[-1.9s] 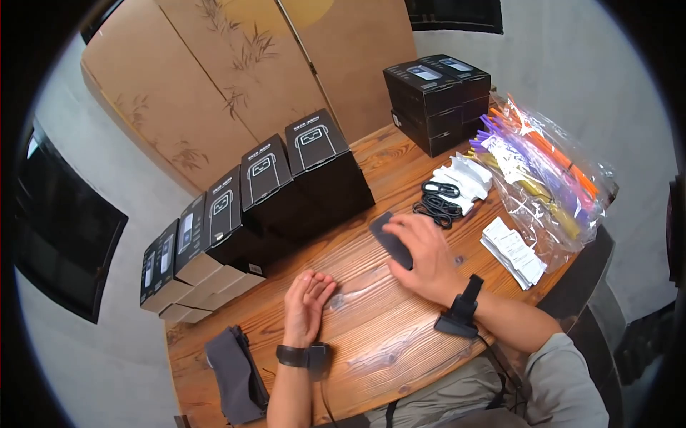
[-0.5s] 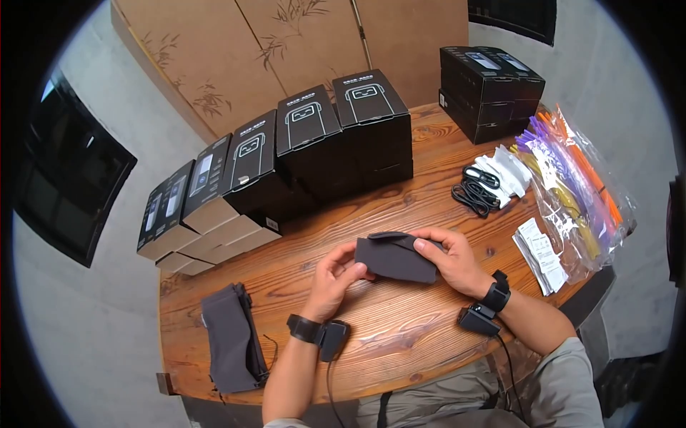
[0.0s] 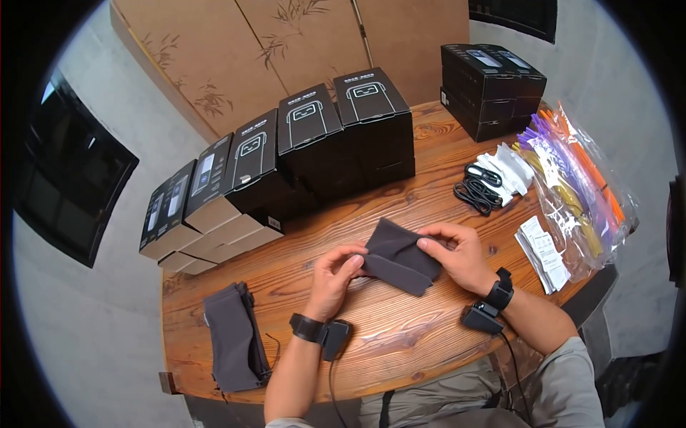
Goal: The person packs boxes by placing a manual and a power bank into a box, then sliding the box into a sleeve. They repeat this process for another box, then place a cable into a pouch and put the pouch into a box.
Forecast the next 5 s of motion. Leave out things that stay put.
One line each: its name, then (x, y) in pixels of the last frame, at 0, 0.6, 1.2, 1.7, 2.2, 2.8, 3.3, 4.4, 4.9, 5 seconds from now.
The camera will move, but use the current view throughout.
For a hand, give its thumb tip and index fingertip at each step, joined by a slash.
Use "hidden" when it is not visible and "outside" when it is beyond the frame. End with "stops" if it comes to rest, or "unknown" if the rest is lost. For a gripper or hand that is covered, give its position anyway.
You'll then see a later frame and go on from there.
gray fabric pouch: (400, 258) (403, 259) (397, 273) (396, 273) (409, 263) (405, 250) (407, 241) (405, 238) (400, 238) (399, 236)
left hand: (359, 259)/(363, 250) (370, 265)/(369, 249) (360, 258)/(360, 244) (358, 256)/(356, 239) (372, 267)/(367, 240) (377, 270)/(368, 237) (361, 256)/(358, 235) (370, 262)/(363, 234) (355, 251)/(350, 230) (351, 250)/(347, 230)
right hand: (422, 245)/(415, 233) (432, 232)/(425, 219) (421, 254)/(417, 238) (419, 254)/(412, 231) (432, 232)/(420, 231) (443, 232)/(424, 223) (452, 219)/(435, 207) (434, 231)/(437, 188) (433, 233)/(440, 195) (436, 230)/(448, 190)

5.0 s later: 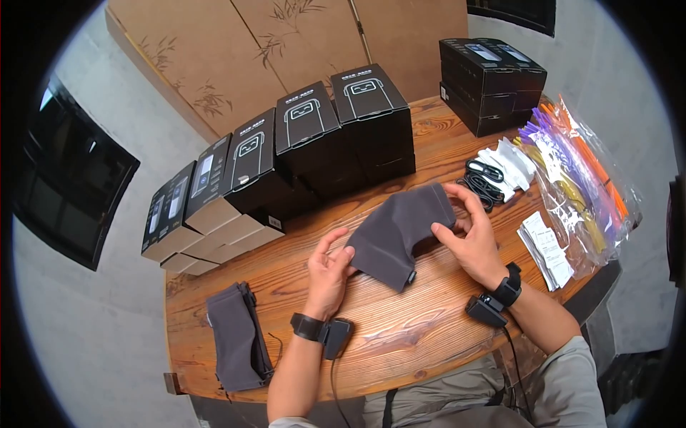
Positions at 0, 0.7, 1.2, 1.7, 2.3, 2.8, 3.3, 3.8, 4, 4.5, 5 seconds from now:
gray fabric pouch: (400, 233) (402, 224) (407, 222) (412, 241) (400, 248) (398, 248) (406, 244) (378, 251) (354, 245) (354, 245) (370, 252)
coiled black cable: hidden hidden hidden hidden hidden hidden hidden (402, 279) (402, 279) (418, 258) (463, 206)
left hand: (351, 248)/(347, 228) (355, 248)/(359, 237) (362, 251)/(366, 241) (377, 264)/(380, 254) (381, 271)/(385, 257) (390, 279)/(392, 268) (387, 274)/(390, 267) (356, 257)/(363, 253) (330, 245)/(341, 240) (335, 242)/(340, 238) (358, 252)/(354, 235)
right hand: (437, 227)/(448, 186) (414, 299)/(396, 277) (418, 265)/(413, 256) (430, 248)/(425, 238) (422, 264)/(417, 255) (422, 264)/(414, 257) (427, 254)/(416, 245) (422, 259)/(409, 235) (416, 275)/(405, 247) (426, 268)/(419, 251) (467, 213)/(465, 198)

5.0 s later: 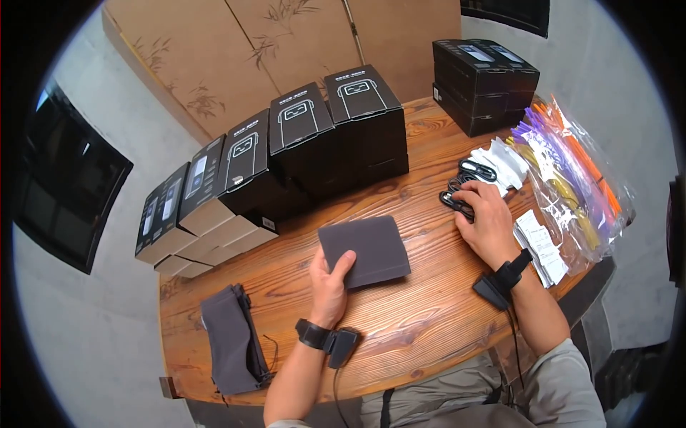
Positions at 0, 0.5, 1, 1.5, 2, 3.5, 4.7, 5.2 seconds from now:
gray fabric pouch: (364, 251) (381, 257) (396, 266) (394, 277) (399, 280) (402, 274) (228, 333) (228, 333)
left hand: (353, 251)/(348, 235) (380, 278)/(378, 250) (379, 268)/(376, 242) (381, 283)/(384, 257) (385, 274)/(386, 250) (381, 268)/(377, 235) (220, 364)/(195, 341) (204, 356)/(187, 339)
right hand: (460, 212)/(459, 197) (423, 233)/(403, 226) (419, 259)/(407, 213) (425, 227)/(429, 197) (425, 226)/(421, 231) (429, 214)/(424, 209) (420, 227)/(413, 220) (419, 231)/(414, 230)

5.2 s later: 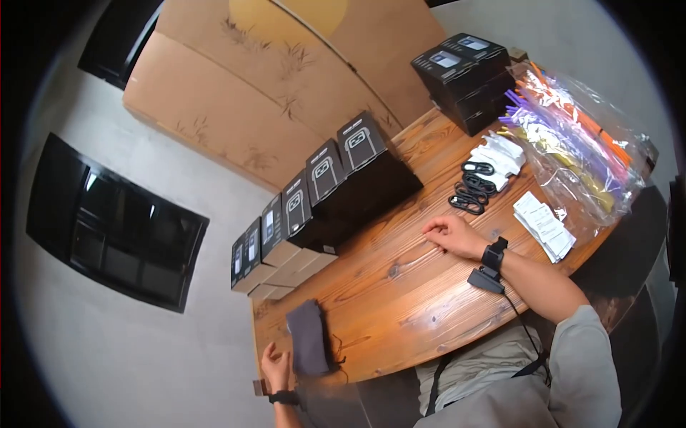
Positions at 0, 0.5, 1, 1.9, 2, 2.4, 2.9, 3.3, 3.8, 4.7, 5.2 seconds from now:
left hand: (289, 352)/(276, 342) (463, 272)/(477, 231) (533, 169)/(547, 148) (560, 194)/(575, 178) (558, 196)/(573, 180) (471, 225)/(493, 207) (362, 246)/(371, 232) stops
right hand: (427, 235)/(426, 235) (426, 263)/(419, 273) (421, 287)/(414, 298) (421, 303)/(418, 312) (421, 306)/(417, 315) (425, 263)/(421, 269) (422, 237)/(424, 245) (424, 222)/(425, 231) (450, 79)/(467, 60) (434, 88)/(459, 55) (443, 97)/(464, 70)

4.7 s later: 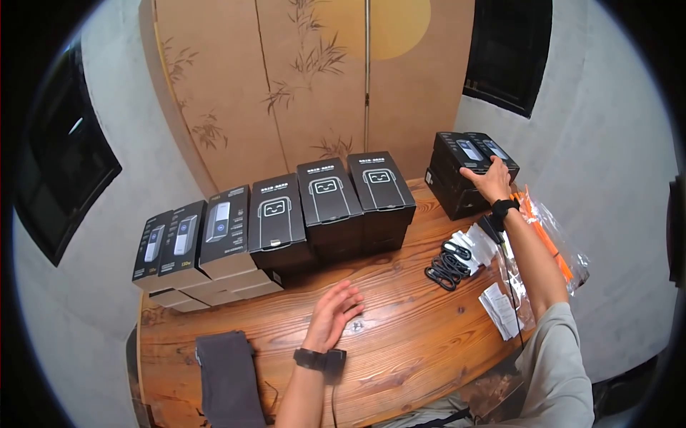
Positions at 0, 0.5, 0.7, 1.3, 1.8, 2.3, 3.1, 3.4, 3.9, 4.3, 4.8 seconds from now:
black box sleeve with power bank picture: (464, 155) (465, 168) (465, 206) (407, 314) (409, 312) (412, 313) (411, 316) (390, 308) (380, 303) (348, 323) (352, 328)
black box with smiley outline: hidden hidden hidden hidden hidden hidden (456, 337) (448, 338) (456, 346) (458, 343) (426, 313)
left hand: (345, 293)/(349, 284) (343, 293)/(348, 282) (340, 291)/(344, 280) (356, 299)/(359, 289) (375, 322)/(368, 297) (366, 318)/(359, 313) (357, 303)/(357, 309) (338, 294)/(338, 303) (328, 289)/(333, 294) (302, 287)/(313, 295) (307, 287)/(316, 298)
right hand: (464, 171)/(495, 158) (478, 186)/(498, 173) (495, 240)/(499, 216) (437, 355)/(448, 313) (447, 354)/(461, 307) (444, 355)/(465, 301) (442, 362)/(467, 305) (450, 370)/(472, 315) (475, 385)/(494, 333) (478, 385)/(499, 332) (442, 362)/(468, 308)

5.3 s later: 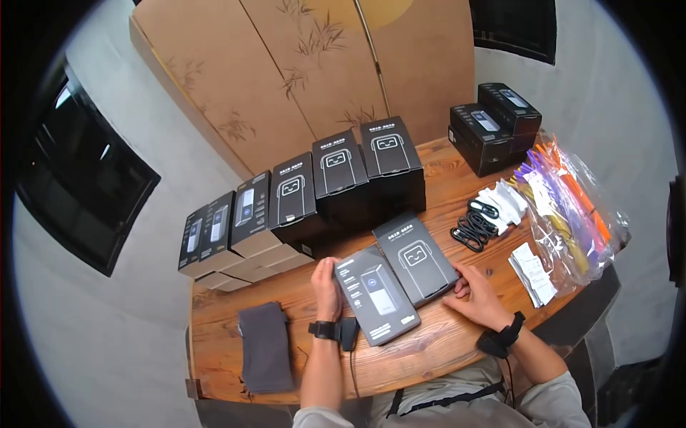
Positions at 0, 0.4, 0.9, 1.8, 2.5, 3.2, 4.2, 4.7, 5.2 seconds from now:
black box sleeve with power bank picture: (375, 294) (374, 299) (366, 311) (232, 199) (240, 195) (250, 193) stops
black box with smiley outline: (415, 258) (415, 259) (415, 259) (415, 259) (415, 259) (415, 259) (418, 283) stops
left hand: (328, 260)/(338, 262) (363, 338)/(331, 296) (342, 342)/(330, 314) (208, 231)/(206, 209) (216, 229)/(210, 206) (380, 276)/(378, 248) (403, 309)/(387, 242) (405, 308)/(387, 245) (390, 275)/(384, 250)
right hand: (447, 302)/(452, 265) (455, 291)/(451, 273) (457, 290)/(453, 274) (459, 289)/(454, 276) (459, 289)/(453, 276) (460, 290)/(456, 271) (461, 301)/(449, 285) (465, 299)/(450, 274) (460, 304)/(450, 270)

